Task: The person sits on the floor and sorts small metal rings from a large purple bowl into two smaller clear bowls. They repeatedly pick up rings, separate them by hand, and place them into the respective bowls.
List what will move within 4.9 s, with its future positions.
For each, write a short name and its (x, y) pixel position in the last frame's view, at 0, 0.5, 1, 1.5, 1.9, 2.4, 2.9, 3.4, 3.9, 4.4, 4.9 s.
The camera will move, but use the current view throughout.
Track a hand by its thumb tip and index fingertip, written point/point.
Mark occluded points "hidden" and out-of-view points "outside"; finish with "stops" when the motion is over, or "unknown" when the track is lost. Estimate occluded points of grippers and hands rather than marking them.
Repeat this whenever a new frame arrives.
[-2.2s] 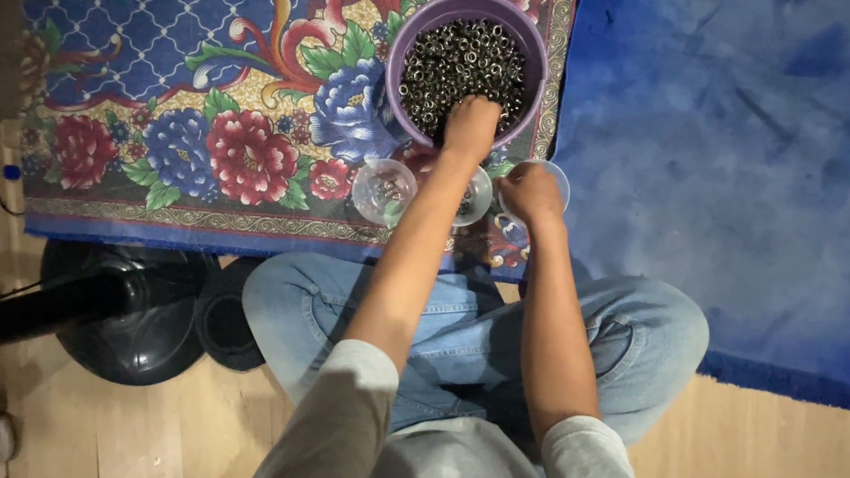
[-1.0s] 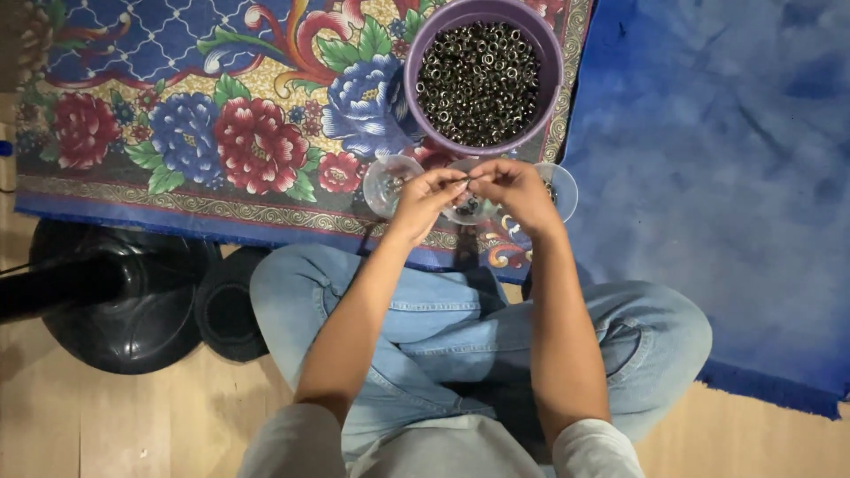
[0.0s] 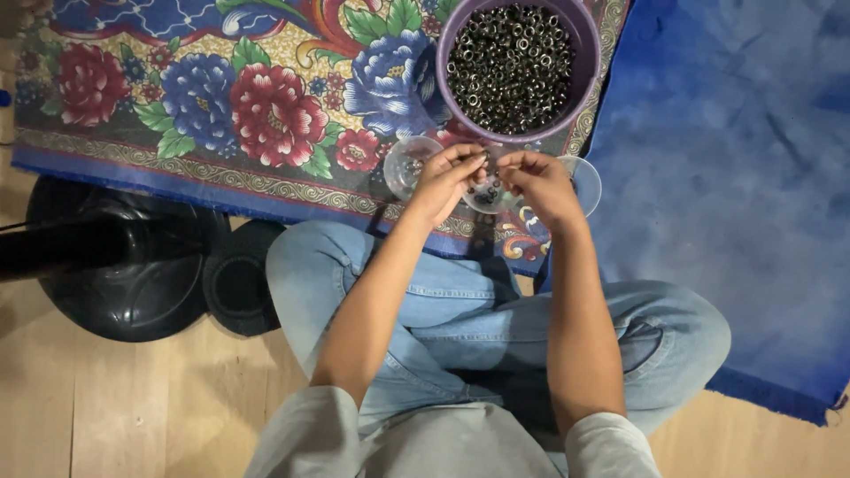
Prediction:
small cluster of metal rings: (486, 158) (492, 163) (495, 163) (489, 164) (503, 174) hidden hidden hidden hidden hidden hidden
left hand: (479, 159)/(481, 150) (489, 169)/(489, 157) (483, 163)/(487, 152) (486, 163)/(485, 153) (500, 182)/(501, 172) (493, 177)/(496, 169) (491, 168)/(494, 162) (520, 119)/(522, 110) (520, 129)/(516, 115) (515, 115)/(517, 114) (518, 107)/(515, 106)
right hand: (503, 175)/(500, 166) (498, 164)/(494, 163) (509, 158)/(508, 159) (539, 174)/(543, 166) (506, 187)/(503, 170) (551, 174)/(553, 166) (549, 175)/(555, 171) (544, 177)/(551, 174) stops

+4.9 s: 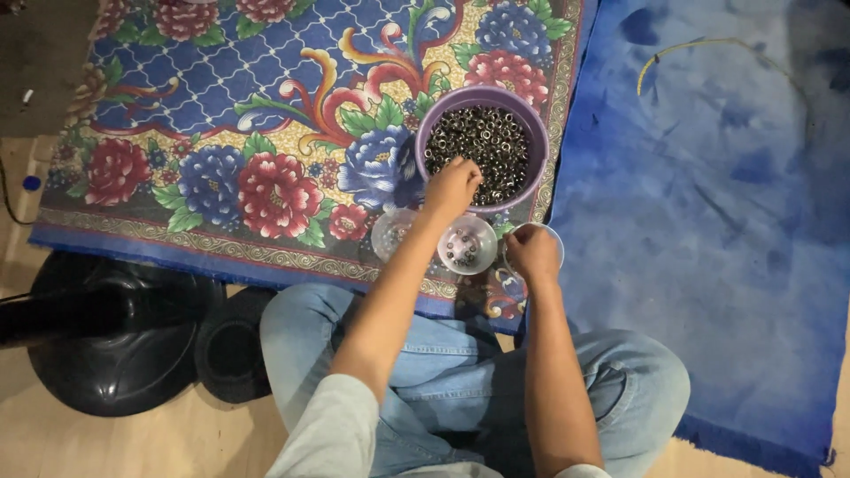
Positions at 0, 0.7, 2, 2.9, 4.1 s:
small cluster of metal rings: (475, 178) (463, 234) (459, 233) (518, 246) hidden
left hand: (481, 182)/(479, 182) (456, 240)/(458, 236) (454, 230)/(453, 224) (460, 235)/(460, 233) (465, 251)/(469, 247)
right hand: (504, 237)/(510, 237) (464, 240)/(464, 231) (465, 240)/(462, 230) (519, 253)/(522, 246) (494, 190)/(496, 188)

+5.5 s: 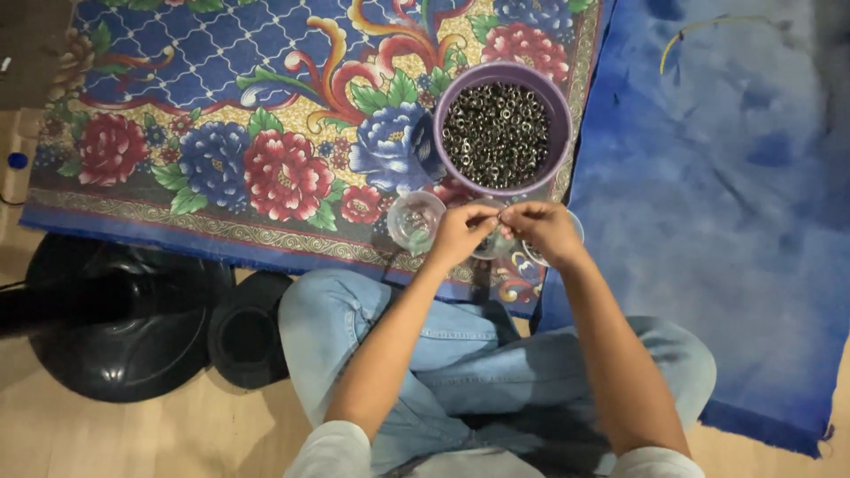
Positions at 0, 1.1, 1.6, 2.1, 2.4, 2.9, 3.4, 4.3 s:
small cluster of metal rings: hidden hidden hidden hidden hidden hidden (525, 143) (495, 223)
left hand: (495, 220)/(499, 211) (453, 236)/(454, 228) (465, 239)/(468, 231) (472, 233)/(475, 228) (471, 227)/(474, 223) (473, 225)/(475, 222) (475, 225)/(477, 222) (492, 232)/(491, 214)
right hand: (506, 218)/(505, 215) (506, 217)/(499, 205) (558, 228)/(557, 226) (531, 185)/(527, 180) (531, 155)/(526, 147) (519, 151)/(515, 141) (527, 146)/(524, 137) (497, 223)/(501, 216)

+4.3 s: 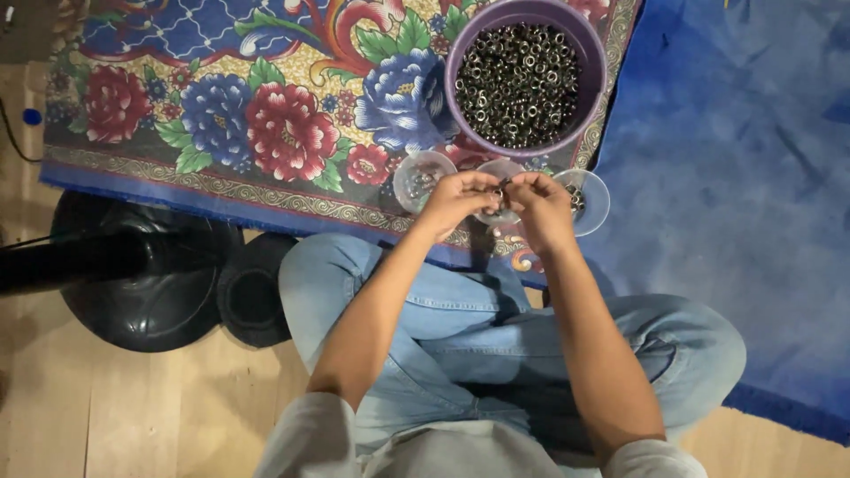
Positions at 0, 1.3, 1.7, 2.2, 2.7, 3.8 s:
right hand: (505, 190)/(510, 182) (522, 190)/(519, 179) (509, 201)/(514, 200) (555, 196)/(556, 188) (516, 196)/(511, 185) (505, 191)/(503, 190)

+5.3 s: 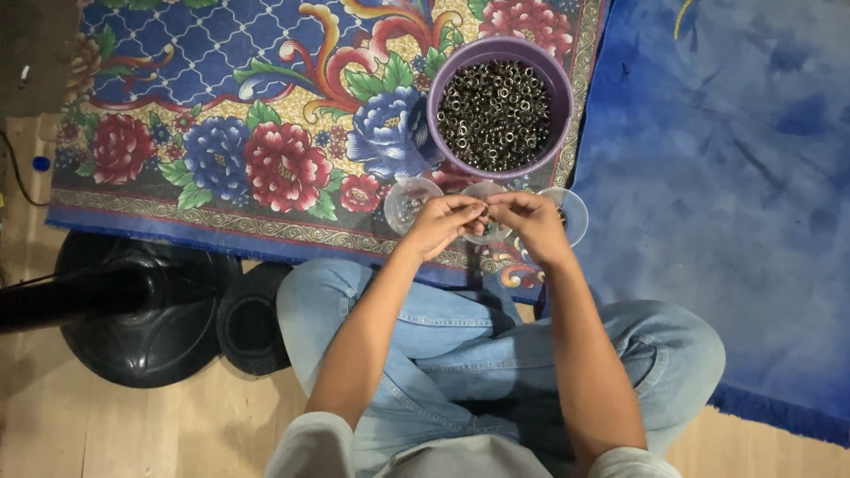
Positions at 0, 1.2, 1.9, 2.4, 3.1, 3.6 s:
left hand: (476, 211)/(483, 203) (484, 222)/(485, 201) (487, 227)/(494, 200) (485, 222)/(490, 214) (461, 150)/(462, 138) (480, 141)/(476, 134)
right hand: (489, 210)/(489, 196) (530, 212)/(526, 200) (509, 209)/(508, 202) (531, 212)/(536, 211) (511, 214)/(514, 206) (510, 212)/(511, 204)

